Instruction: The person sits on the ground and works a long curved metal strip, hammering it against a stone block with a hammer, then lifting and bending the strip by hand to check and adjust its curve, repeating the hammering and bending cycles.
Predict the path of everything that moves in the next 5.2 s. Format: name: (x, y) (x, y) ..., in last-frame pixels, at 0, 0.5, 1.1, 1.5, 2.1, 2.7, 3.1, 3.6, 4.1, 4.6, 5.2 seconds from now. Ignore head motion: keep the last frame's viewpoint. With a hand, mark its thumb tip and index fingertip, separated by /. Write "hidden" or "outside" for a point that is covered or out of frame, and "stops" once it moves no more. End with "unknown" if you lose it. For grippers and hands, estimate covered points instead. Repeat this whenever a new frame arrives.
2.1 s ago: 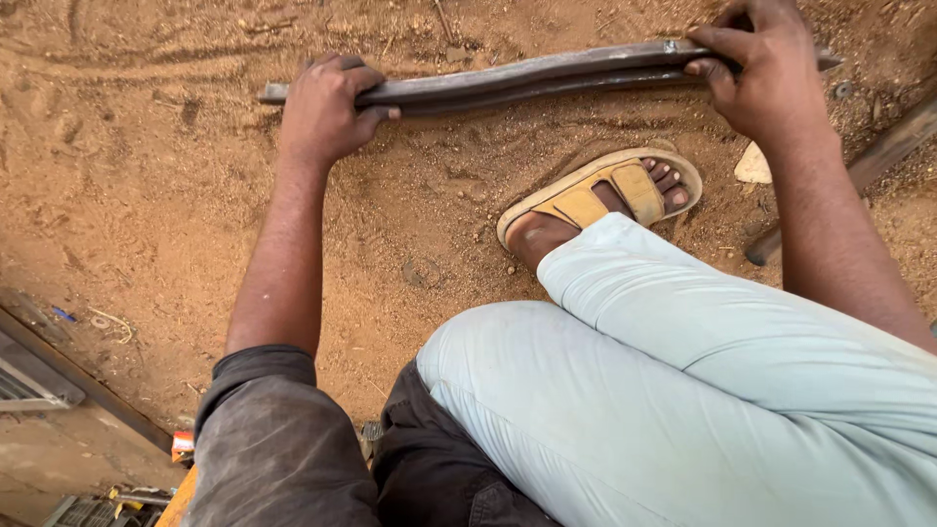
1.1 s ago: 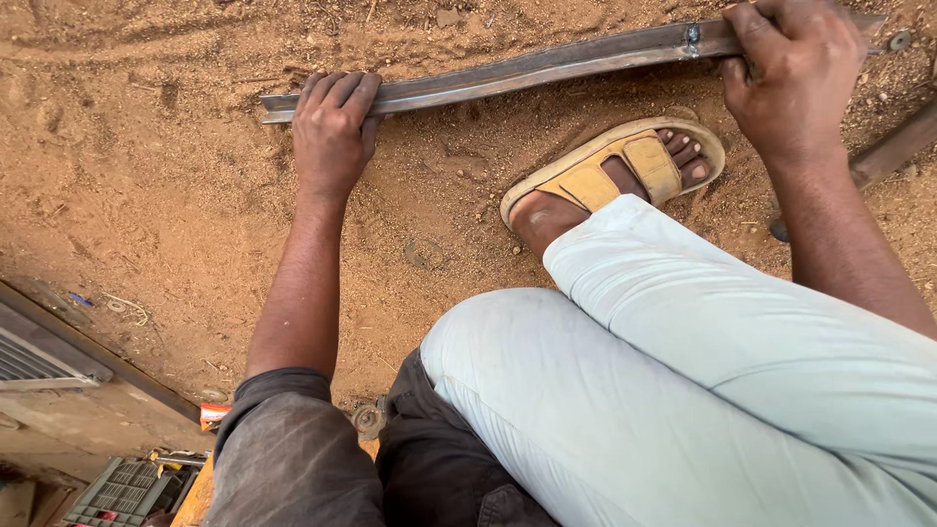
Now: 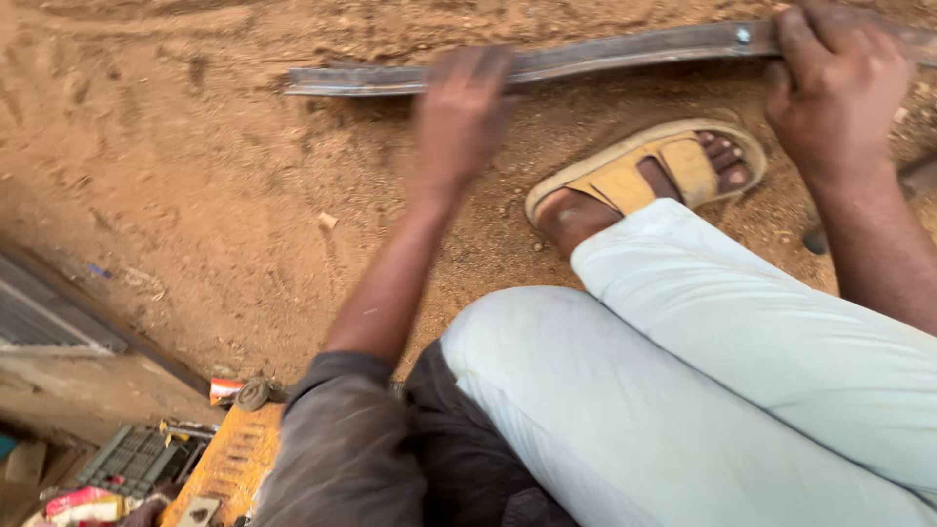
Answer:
curved grey metal strip with weld spot: (615, 53) (619, 55) (616, 73) (599, 71) (581, 36) (601, 37) (597, 40) (603, 41) (610, 46) stops
left hand: (508, 103)/(505, 53) (578, 61)/(594, 32) (568, 83)/(578, 47) (551, 88)/(561, 47) (539, 54)/(531, 25) (520, 50)/(522, 24) (524, 55)/(524, 28) (539, 62)/(536, 34) (544, 75)/(542, 31) (555, 68)/(553, 35) (516, 96)/(491, 39)
right hand: (806, 71)/(792, 34) (803, 70)/(797, 46) (792, 80)/(775, 51) (760, 79)/(749, 41) (717, 46)/(703, 14) (821, 70)/(847, 21) (833, 63)/(839, 30) (844, 68)/(849, 26) (846, 84)/(874, 26) (769, 82)/(810, 20) (746, 58)/(728, 22)

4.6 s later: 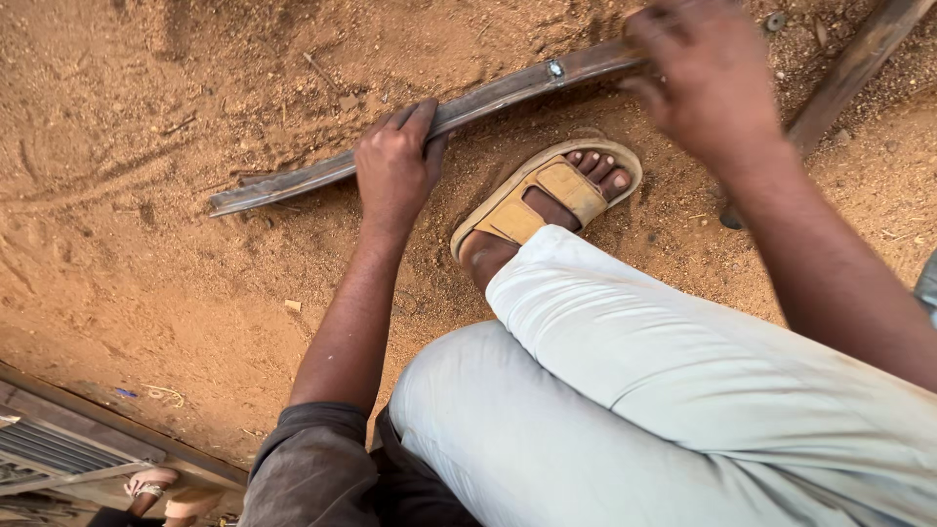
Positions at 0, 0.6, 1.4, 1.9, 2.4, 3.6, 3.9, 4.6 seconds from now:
curved grey metal strip with weld spot: (483, 100) (488, 102) (492, 102) (503, 113) (497, 116) (505, 131) (506, 142) (508, 140)
left hand: (445, 127)/(433, 101) (423, 159)/(380, 120) (299, 172)/(293, 157) (440, 160)/(420, 124) (514, 120)/(502, 81) (532, 168)/(532, 122) (531, 214)/(538, 182) (455, 182)/(453, 148)
right hand: (634, 89)/(642, 31) (607, 74)/(575, 50) (647, 75)/(621, 53) (660, 79)/(630, 62) (632, 84)/(610, 65) (605, 78)/(588, 71) (605, 84)/(585, 83) (617, 84)/(592, 77)

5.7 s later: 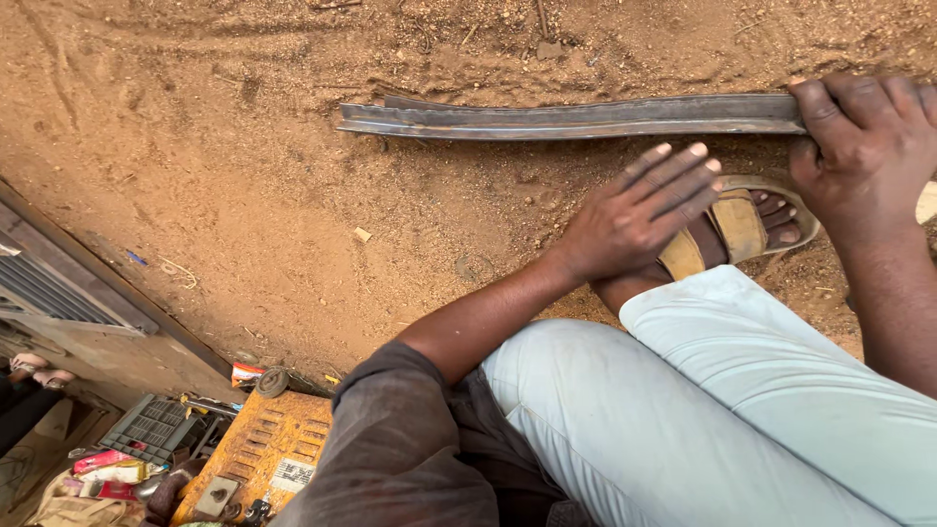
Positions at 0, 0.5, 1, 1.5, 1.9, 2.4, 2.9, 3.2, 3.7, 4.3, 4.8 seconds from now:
curved grey metal strip with weld spot: (666, 116) (662, 114) (686, 112) outside outside outside outside outside outside outside outside
wooden-handled hammer: (854, 297) (854, 297) (854, 297) (854, 297) (854, 297) outside hidden hidden hidden outside outside
left hand: (680, 211)/(713, 182) (608, 179)/(624, 140) (540, 110)/(563, 75) unknown
right hand: (836, 141)/(809, 109) (828, 129)/(801, 97) (838, 126)/(842, 103) outside outside outside outside outside outside outside outside

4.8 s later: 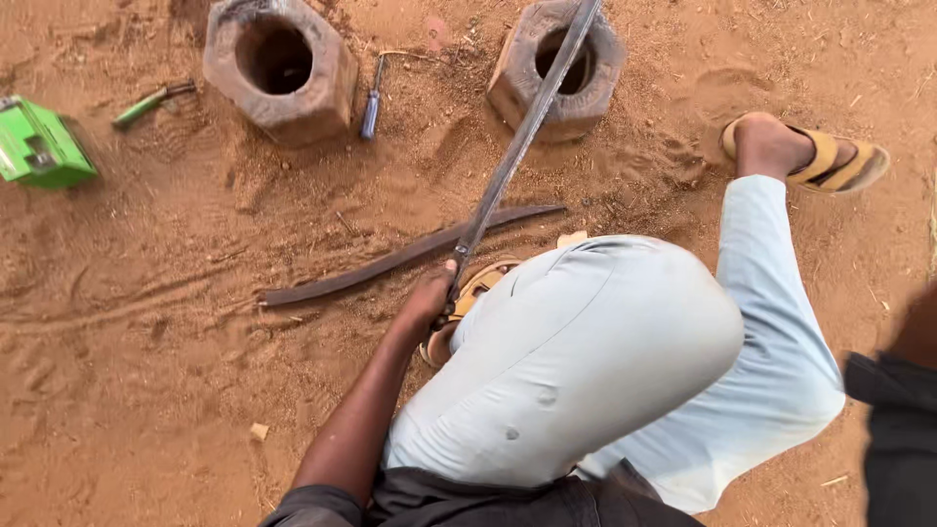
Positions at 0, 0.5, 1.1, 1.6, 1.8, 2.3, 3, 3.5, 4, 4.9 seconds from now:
curved grey metal strip with weld spot: (530, 124) (549, 121) (592, 106) (536, 153) (478, 238) (459, 250) (455, 252) stops
wooden-handled hammer: (638, 114) (643, 137) (592, 253) stops
left hand: (449, 265)/(452, 297) (464, 252)/(463, 283) (510, 214)/(499, 216) (368, 223)/(341, 188) (339, 306)/(325, 264) (299, 308)/(305, 298) (377, 301)/(372, 279) (369, 296)/(369, 283) (378, 293)/(379, 278) (413, 274)/(415, 256)
right hand: (755, 110)/(752, 132) (651, 174)/(632, 194) (551, 131)/(551, 153) (552, 188)/(552, 163) (532, 240)/(518, 216) (498, 247)/(484, 236) (490, 246)/(471, 236) (483, 247)/(464, 236) stops

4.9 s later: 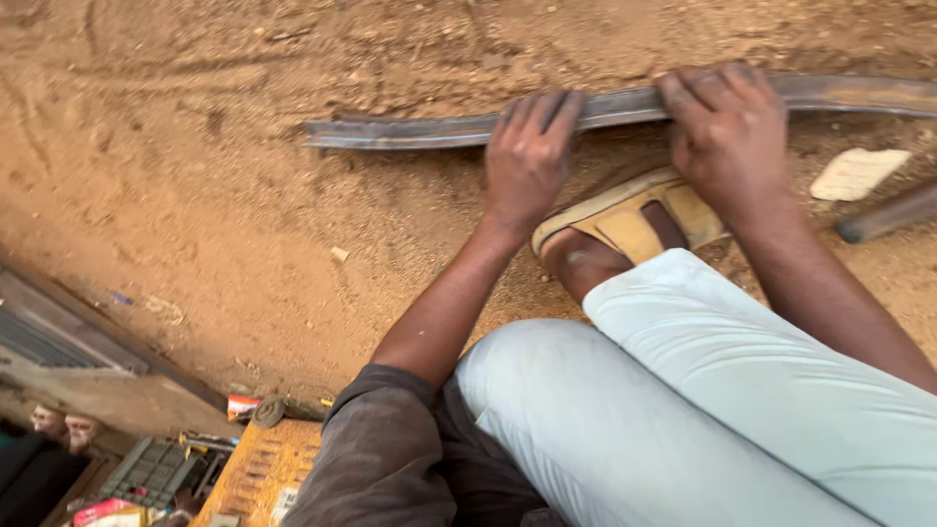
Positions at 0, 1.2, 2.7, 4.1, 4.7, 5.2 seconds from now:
curved grey metal strip with weld spot: (630, 105) (605, 99) (640, 100) (633, 102) stops
left hand: (559, 122)/(573, 91) (538, 116)/(544, 89) (599, 118)/(622, 74) (466, 123)/(474, 103) stops
right hand: (691, 106)/(667, 82) (841, 103)/(833, 77) (711, 93)/(694, 78) (724, 100)/(704, 79) (720, 104)/(694, 78) (724, 110)/(701, 87)

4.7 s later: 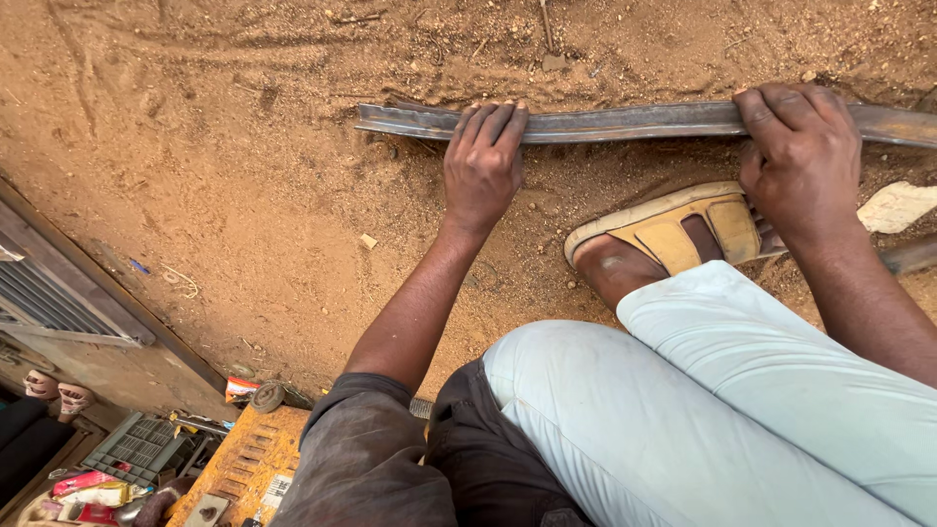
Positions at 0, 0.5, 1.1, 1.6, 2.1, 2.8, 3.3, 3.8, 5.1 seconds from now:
curved grey metal strip with weld spot: (681, 120) (674, 119) (667, 119) (667, 116) (667, 116) outside outside outside outside
wooden-handled hammer: (914, 256) (914, 256) (914, 256) (914, 256) (914, 256) (914, 256) outside hidden hidden
left hand: (513, 128)/(519, 107) (511, 128)/(519, 107) (456, 123)/(464, 105) (455, 122)/(465, 102) (455, 121)/(464, 103) (592, 152)/(590, 124) (734, 112)/(683, 147) (755, 109)/(692, 156) (852, 92)/(774, 132)
right hand: (765, 127)/(743, 100) (767, 134)/(748, 109) (728, 130)/(716, 99) (724, 131)/(709, 100) (730, 132)/(725, 98) unknown

